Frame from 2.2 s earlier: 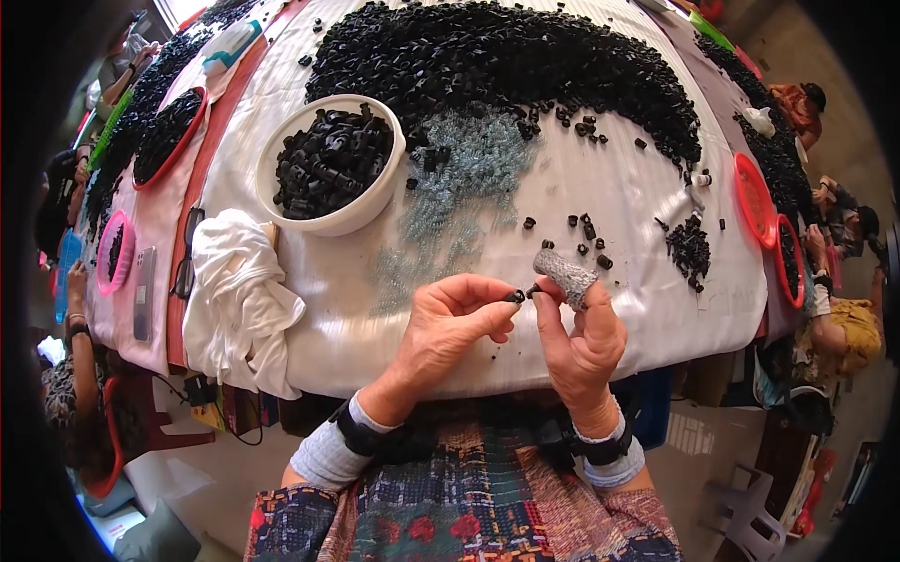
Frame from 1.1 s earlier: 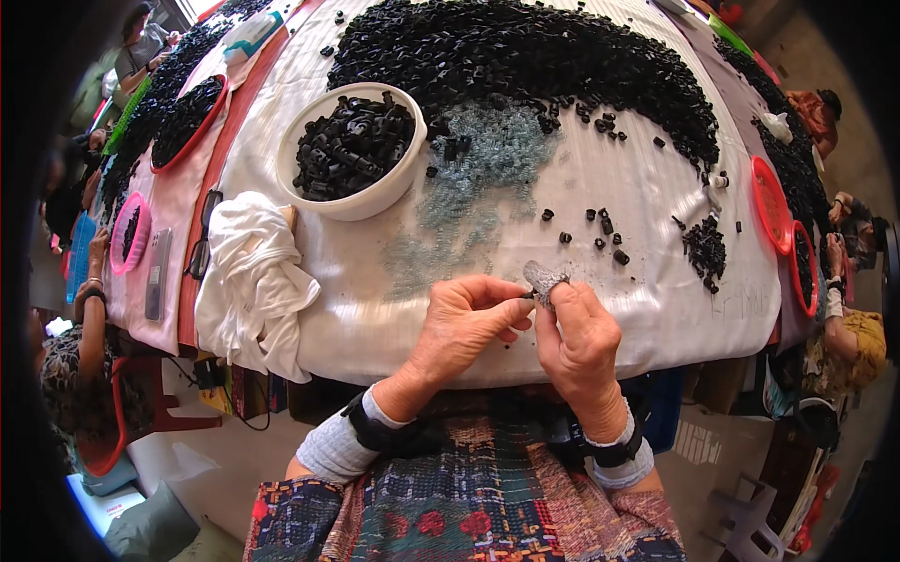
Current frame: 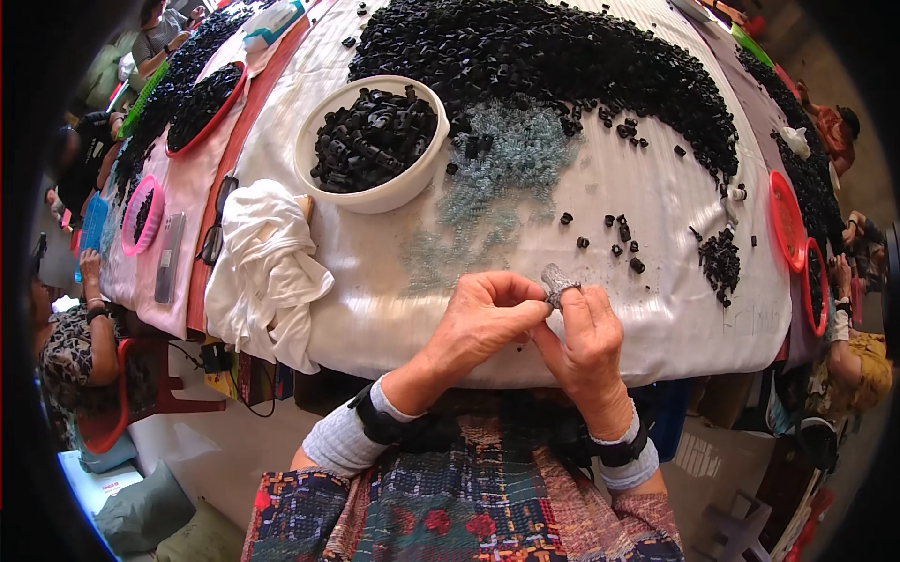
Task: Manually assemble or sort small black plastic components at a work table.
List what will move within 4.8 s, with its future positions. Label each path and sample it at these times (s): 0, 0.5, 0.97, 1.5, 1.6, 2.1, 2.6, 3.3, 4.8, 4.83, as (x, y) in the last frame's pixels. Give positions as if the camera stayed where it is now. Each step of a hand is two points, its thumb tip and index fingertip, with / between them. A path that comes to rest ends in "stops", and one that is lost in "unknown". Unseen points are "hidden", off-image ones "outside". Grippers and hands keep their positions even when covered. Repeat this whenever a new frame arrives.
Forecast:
black plastic clip: (550, 301) (543, 305) (553, 307) (547, 319) (543, 320) (530, 306) (522, 306) (515, 305) hidden hidden
left hand: (543, 308)/(544, 307) (531, 287)/(536, 296) (547, 311)/(548, 317) (540, 325)/(543, 335) (534, 323)/(538, 334) (523, 317)/(529, 326) (495, 275)/(516, 299) (505, 295)/(511, 307) (437, 251)/(463, 249) (444, 257)/(468, 254)
right hand: (539, 321)/(559, 301) (535, 309)/(558, 301) (544, 317)/(564, 308) (534, 325)/(554, 321) (529, 328)/(548, 324) (519, 326)/(541, 299) (512, 315)/(538, 299) (518, 312)/(538, 281) (560, 297)/(558, 273) (569, 293)/(569, 269)

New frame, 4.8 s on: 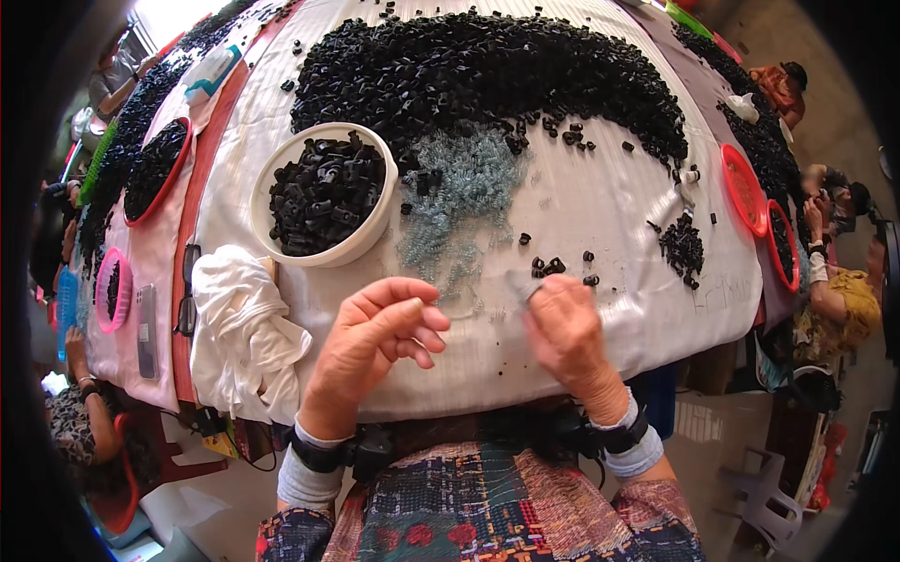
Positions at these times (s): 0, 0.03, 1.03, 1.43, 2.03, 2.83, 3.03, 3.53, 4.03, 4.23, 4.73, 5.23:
black plastic clip: hidden hidden (562, 268) (523, 301) (442, 312) (479, 322) (485, 326) (494, 326) stops
left hand: (405, 297)/(429, 289) (412, 301)/(435, 293) (450, 317)/(462, 312) (479, 321)/(489, 307) (426, 302)/(439, 292) (477, 334)/(477, 315) (483, 336)/(482, 314) (493, 337)/(495, 322) (488, 331)/(490, 316) (489, 327)/(493, 314) (489, 338)/(492, 323) (490, 336)/(490, 322)
right hand: (530, 314)/(525, 293) (538, 308)/(535, 286) (565, 280)/(567, 246) (524, 310)/(540, 277) (547, 300)/(551, 274) (513, 331)/(511, 311) (513, 336)/(506, 318) (519, 330)/(523, 309) (578, 297)/(586, 283) (582, 296)/(589, 288) (568, 292)/(572, 273) (568, 284)/(570, 266)

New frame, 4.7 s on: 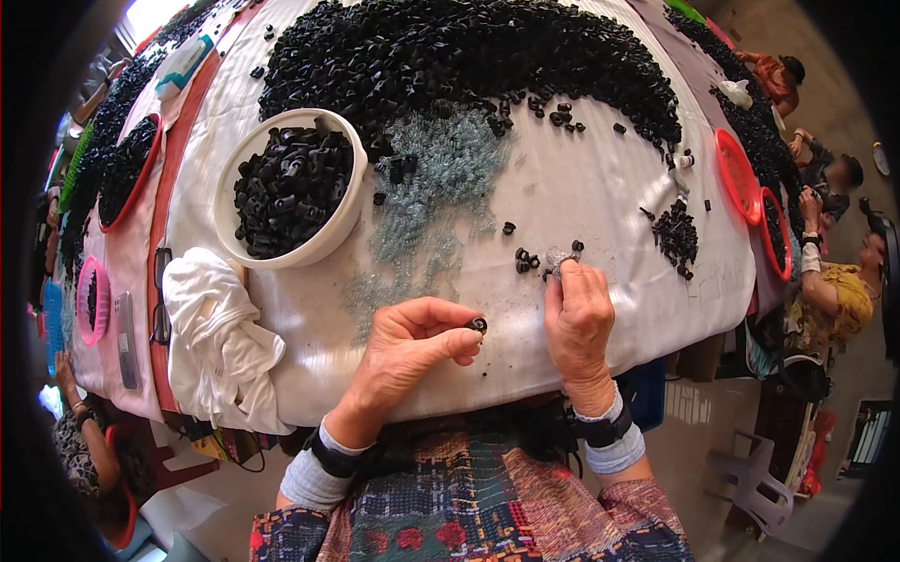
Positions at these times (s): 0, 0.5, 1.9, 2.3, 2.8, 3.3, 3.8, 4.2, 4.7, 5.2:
black plastic clip: (478, 325) (477, 322) (487, 326) (489, 322) (487, 316) (487, 327) (486, 326) (485, 328) (489, 335) (498, 330)
small black plastic pin: hidden (542, 273) (495, 319) (495, 317) hidden hidden hidden hidden hidden hidden
left hand: (472, 338)/(475, 321) (473, 335)/(473, 320) (490, 340)/(485, 325) (489, 332)/(485, 322) (480, 321)/(480, 321) (481, 329)/(484, 330) (473, 314)/(477, 316) (465, 312)/(474, 313) (460, 302)/(479, 318) (492, 343)/(493, 341)
right hand: (556, 283)/(560, 264) (556, 275)/(558, 256) (508, 325)/(516, 312) (510, 328)/(515, 315) (478, 342)/(502, 308) (481, 344)/(499, 324) (482, 334)/(503, 321) (480, 333)/(498, 321) (482, 339)/(504, 325) (488, 342)/(507, 334)

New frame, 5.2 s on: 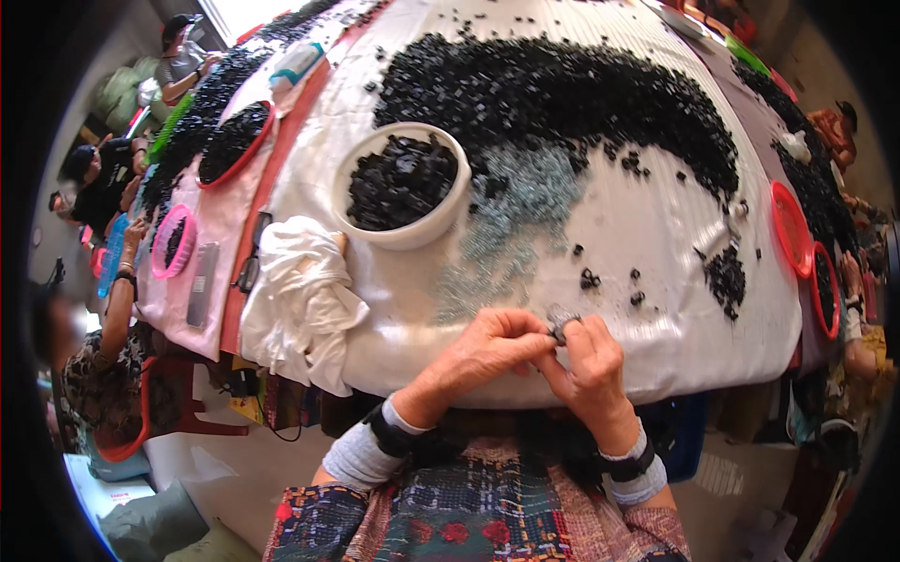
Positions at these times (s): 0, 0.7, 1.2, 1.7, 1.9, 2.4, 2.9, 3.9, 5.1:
black plastic clip: (637, 298) (637, 298) (637, 300) (572, 313) (537, 319) (504, 310) (514, 318) (535, 324) (550, 322)
left hand: (550, 343)/(551, 345) (371, 175)/(404, 177) (524, 298)/(535, 301) (549, 332)/(553, 329) (528, 320)/(535, 317) (496, 315)/(503, 303) (508, 326)/(511, 314) (531, 336)/(533, 321) (544, 330)/(547, 323)
right hand: (547, 345)/(564, 338) (646, 311)/(656, 302) (637, 313)/(654, 293) (545, 349)/(559, 319) (554, 348)/(565, 315) (534, 319)/(523, 291) (602, 317)/(601, 295) (558, 339)/(552, 315) (612, 294)/(616, 276)

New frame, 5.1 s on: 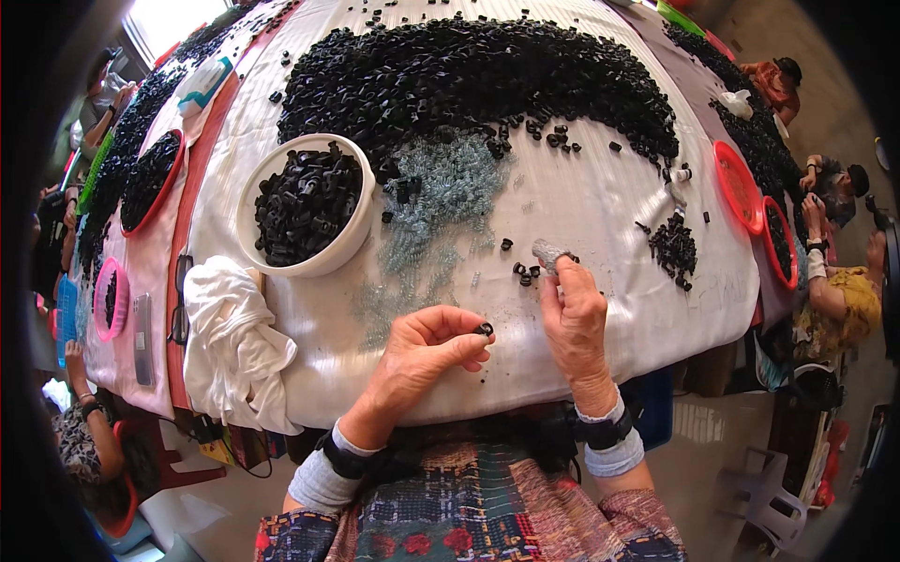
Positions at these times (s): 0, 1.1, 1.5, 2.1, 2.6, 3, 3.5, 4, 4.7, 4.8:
left hand: (479, 337)/(482, 328) (486, 337)/(486, 325) (487, 339)/(485, 328) (490, 339)/(490, 329) (489, 335)/(489, 328) (489, 336)/(488, 330) (486, 338)/(485, 330) (473, 331)/(475, 326) (470, 325)/(477, 322) (460, 316)/(471, 314)
right hand: (550, 282)/(553, 263) (509, 321)/(523, 291) (506, 325)/(514, 306) (511, 335)/(514, 321) (509, 329)/(514, 316) (501, 327)/(510, 314) (499, 326)/(503, 308) (469, 354)/(489, 314) (479, 341)/(494, 323) (478, 338)/(495, 323)

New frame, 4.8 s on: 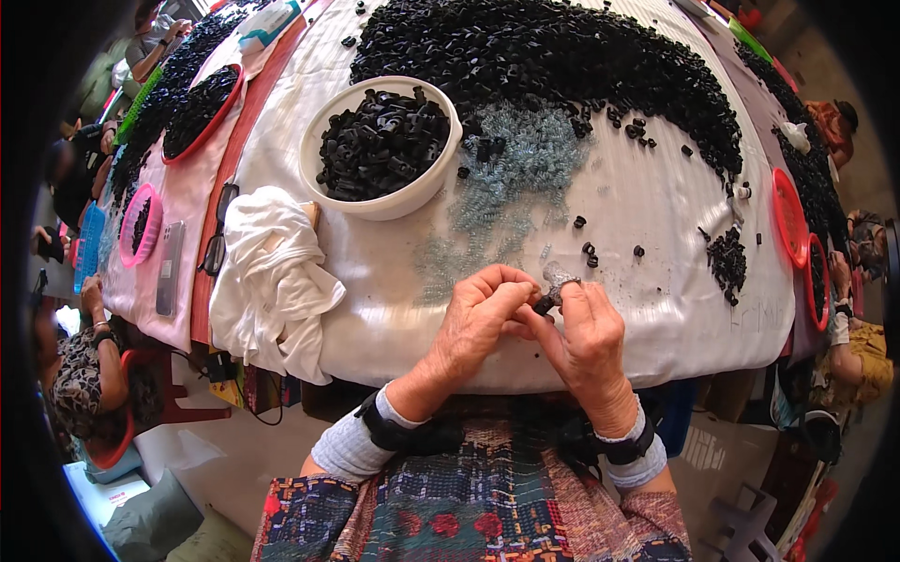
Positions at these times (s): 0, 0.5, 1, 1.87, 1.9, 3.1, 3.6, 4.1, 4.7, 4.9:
handful of black plastic components: hidden hidden hidden hidden hidden (625, 86) (610, 149) (606, 223) (622, 247) (604, 260)
left hand: (526, 285)/(535, 286) (536, 288)/(540, 295) (545, 317)/(547, 326) (440, 215)/(461, 213) (457, 228)/(476, 226) (516, 309)/(538, 314) (520, 302)/(538, 303) (519, 291)/(536, 289) (499, 302)/(523, 288) (501, 300)/(522, 288)
right hand: (537, 312)/(559, 299) (538, 306)/(563, 300) (538, 323)/(559, 311) (650, 273)/(660, 253) (649, 272)/(659, 251) (614, 96)/(620, 76) (620, 148)/(624, 131) (602, 248)/(611, 218) (582, 327)/(585, 292) (605, 285)/(614, 247)

